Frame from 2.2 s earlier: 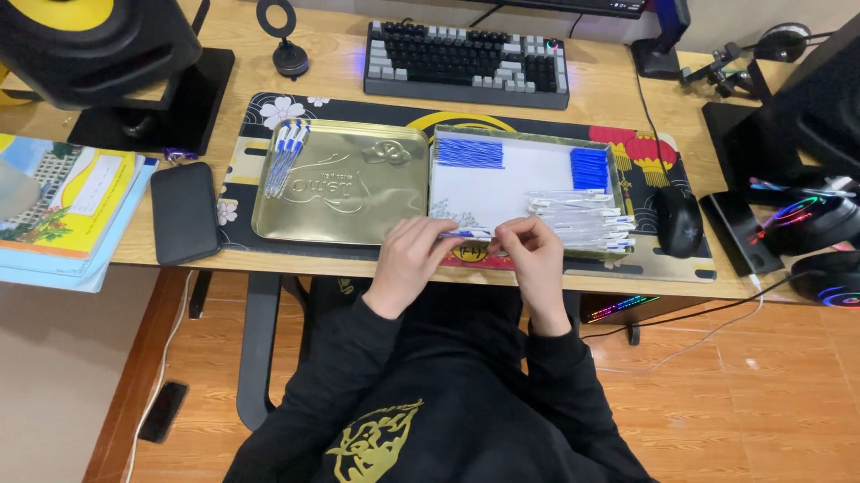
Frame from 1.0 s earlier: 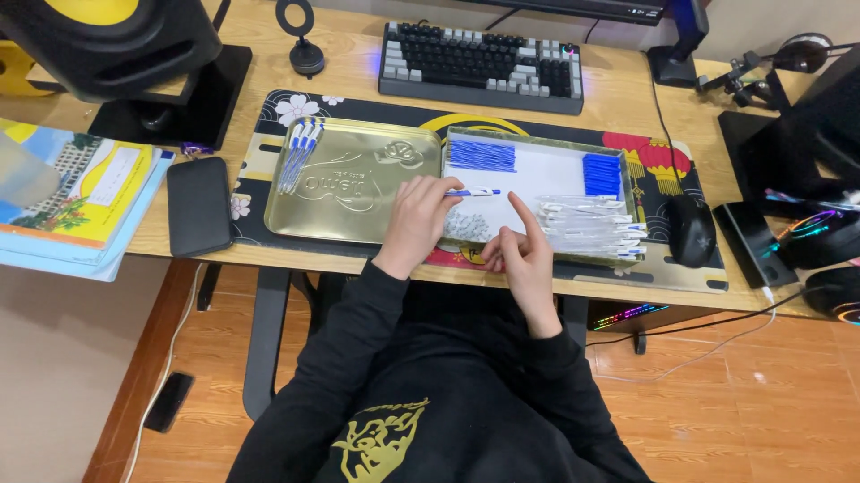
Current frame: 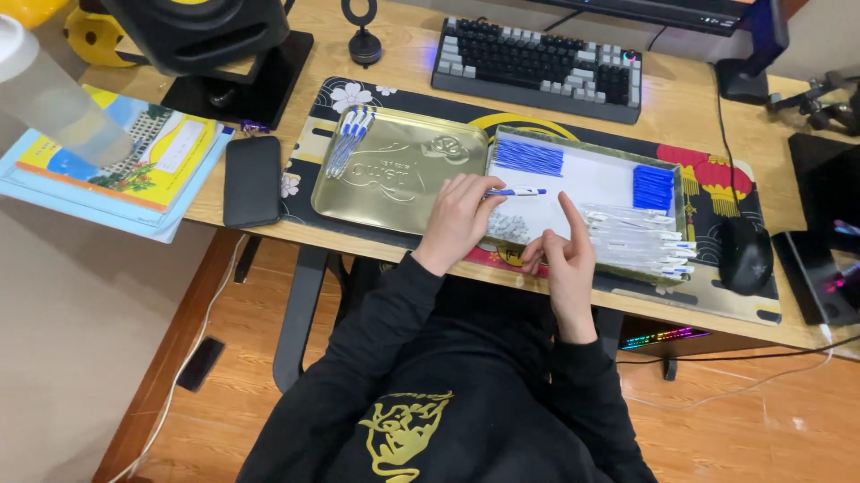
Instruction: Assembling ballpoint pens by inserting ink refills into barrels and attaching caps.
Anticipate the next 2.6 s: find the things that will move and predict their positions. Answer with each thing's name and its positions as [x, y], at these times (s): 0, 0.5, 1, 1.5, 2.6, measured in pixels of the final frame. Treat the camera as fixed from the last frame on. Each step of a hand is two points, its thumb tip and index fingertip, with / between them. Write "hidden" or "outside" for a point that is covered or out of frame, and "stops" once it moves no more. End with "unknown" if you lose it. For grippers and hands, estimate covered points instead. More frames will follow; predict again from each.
right hand: [550, 229]/[563, 193] [546, 233]/[549, 198] [551, 233]/[556, 196] [567, 232]/[578, 194] [627, 420]/[613, 440]

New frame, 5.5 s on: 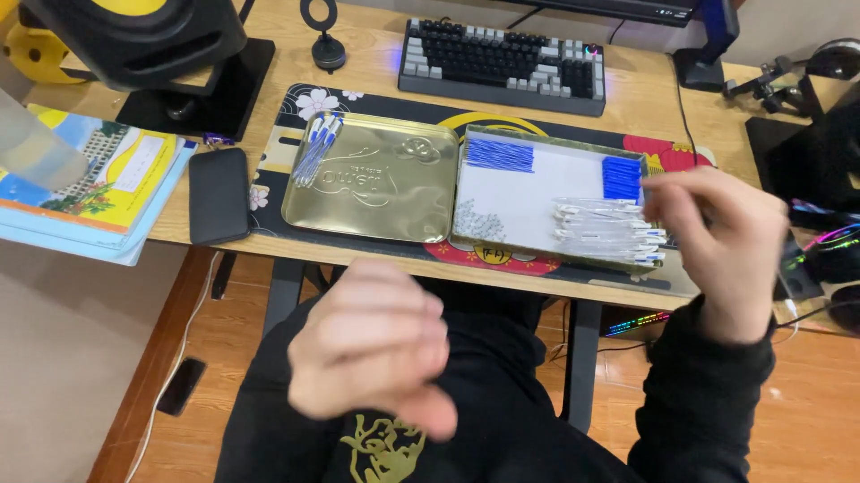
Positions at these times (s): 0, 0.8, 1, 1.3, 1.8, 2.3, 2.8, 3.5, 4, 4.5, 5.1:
clear pen barrel with white clip: hidden [597, 197] [538, 213] [456, 194] [421, 194] [430, 201] [463, 228] [469, 237] [457, 228] [443, 221] [442, 220]
small metal spring: hidden hidden hidden hidden hidden [507, 219] [504, 207] [496, 239] hidden hidden hidden
left hand: [451, 419]/[441, 348] [486, 208]/[496, 191] [520, 214]/[529, 192] [454, 180]/[459, 175] [436, 196]/[430, 189] [448, 204]/[441, 196] [478, 235]/[483, 219] [484, 244]/[489, 229] [475, 234]/[475, 222] [461, 225]/[460, 212] [459, 223]/[458, 211]
right hand: [672, 188]/[648, 192] [588, 204]/[584, 199] [543, 216]/[534, 209] [542, 176]/[535, 170] [497, 219]/[500, 220] [506, 218]/[508, 219] [505, 214]/[499, 201] [495, 233]/[492, 228] [488, 204]/[484, 192] [494, 173]/[487, 168] [510, 189]/[503, 182]

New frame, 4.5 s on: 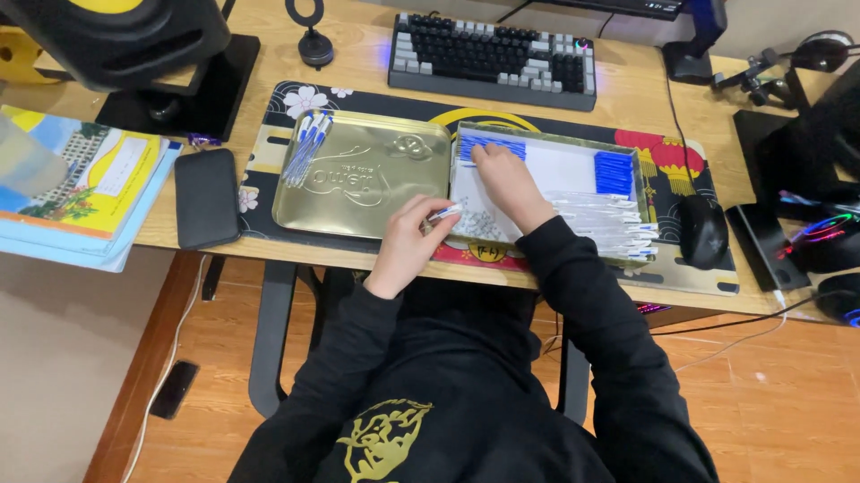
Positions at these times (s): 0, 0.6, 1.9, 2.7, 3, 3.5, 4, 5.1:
clear pen barrel with white clip: [438, 216] [437, 216] [465, 200] [451, 199] [453, 200] [456, 202] [453, 203] [467, 245]
blue ink refill: hidden [491, 155] [559, 157] hidden hidden hidden hidden hidden
blue pen plunger cap: hidden hidden hidden hidden hidden [605, 158] [615, 148] [509, 238]
left hand: [456, 220]/[455, 207] [455, 218]/[453, 206] [478, 203]/[487, 185] [464, 203]/[473, 186] [467, 205]/[473, 187] [467, 207]/[476, 189] [466, 210]/[476, 180] [491, 247]/[495, 237]
right hand: [488, 167]/[480, 162] [504, 183]/[497, 176] [549, 159]/[533, 150] [606, 160]/[607, 160] [593, 163]/[602, 161] [604, 161]/[611, 159] [604, 134]/[610, 136] [529, 229]/[532, 232]

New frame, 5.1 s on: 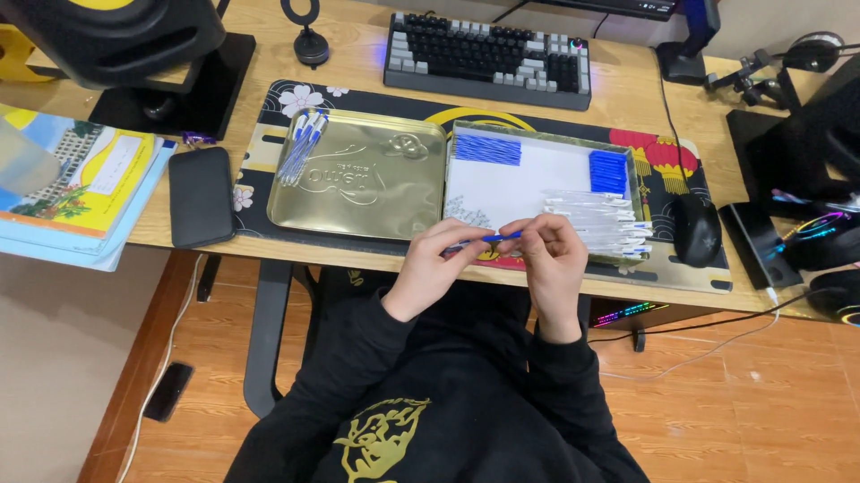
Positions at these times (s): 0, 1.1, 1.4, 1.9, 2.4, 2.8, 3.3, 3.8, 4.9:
clear pen barrel with white clip: [464, 243] [475, 247] [468, 245] [470, 251] [470, 246] [467, 249] [466, 248] [468, 227] [485, 188]
blue pen plunger cap: [505, 236] [509, 240] [509, 240] [508, 249] [505, 241] [499, 242] [495, 243] [497, 225] [517, 192]
left hand: [487, 245]/[492, 235] [493, 248]/[500, 235] [490, 247]/[495, 234] [491, 250]/[500, 239] [492, 247]/[492, 237] [490, 250]/[492, 239] [485, 250]/[492, 240] [465, 232]/[471, 217] [499, 196]/[486, 179]
right hand: [525, 227]/[528, 230] [526, 231]/[527, 231] [525, 234]/[529, 228] [530, 243]/[530, 241] [517, 236]/[519, 226] [500, 243]/[503, 230] [494, 248]/[499, 240] [504, 231]/[503, 225] [527, 222]/[514, 205]

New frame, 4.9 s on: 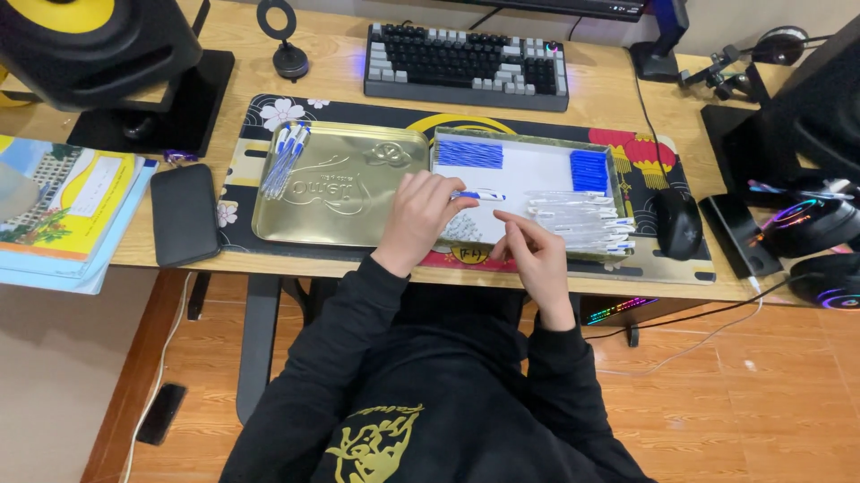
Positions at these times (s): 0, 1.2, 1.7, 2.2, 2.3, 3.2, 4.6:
clear pen barrel with white clip: [465, 195] [460, 191] [464, 193] [423, 160] [364, 141] [283, 150] hidden
blue pen plunger cap: [496, 197] [492, 192] [495, 193] [446, 144] [388, 120] hidden hidden
left hand: [478, 202]/[465, 186] [469, 198]/[459, 184] [475, 199]/[466, 182] [416, 171]/[418, 159] [362, 155]/[363, 142] [299, 161]/[292, 149] [418, 219]/[421, 197]
right hand: [508, 226]/[494, 210] [514, 221]/[510, 188] [516, 219]/[503, 198] [520, 220]/[504, 212] [524, 219]/[509, 211] [534, 215]/[522, 209] [624, 212]/[618, 208]

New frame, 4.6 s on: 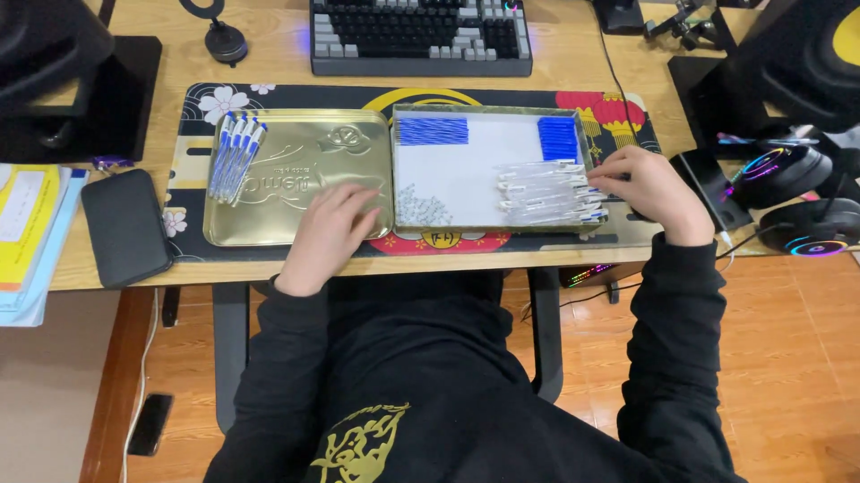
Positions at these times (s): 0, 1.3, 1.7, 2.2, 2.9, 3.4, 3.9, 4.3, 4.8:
clear pen barrel with white clip: [564, 180] [413, 194] [349, 180] [365, 185] [372, 197] [390, 212] [413, 220] stops
small metal spring: hidden hidden hidden [410, 185] [425, 196] [405, 209] [445, 219] [451, 217] [445, 212]
left hand: [378, 214]/[379, 190] [405, 208]/[405, 192] [353, 193]/[351, 172] [368, 196]/[365, 178] [386, 206]/[380, 183] [409, 215]/[407, 211] [418, 229]/[423, 211] stops
right hand: [592, 185]/[586, 181] [445, 180]/[431, 184] [424, 175]/[420, 171] [411, 190]/[409, 185] [422, 188]/[429, 185] [414, 216]/[405, 204] [454, 218]/[451, 213] [461, 214]/[458, 210] [448, 214]/[444, 200]

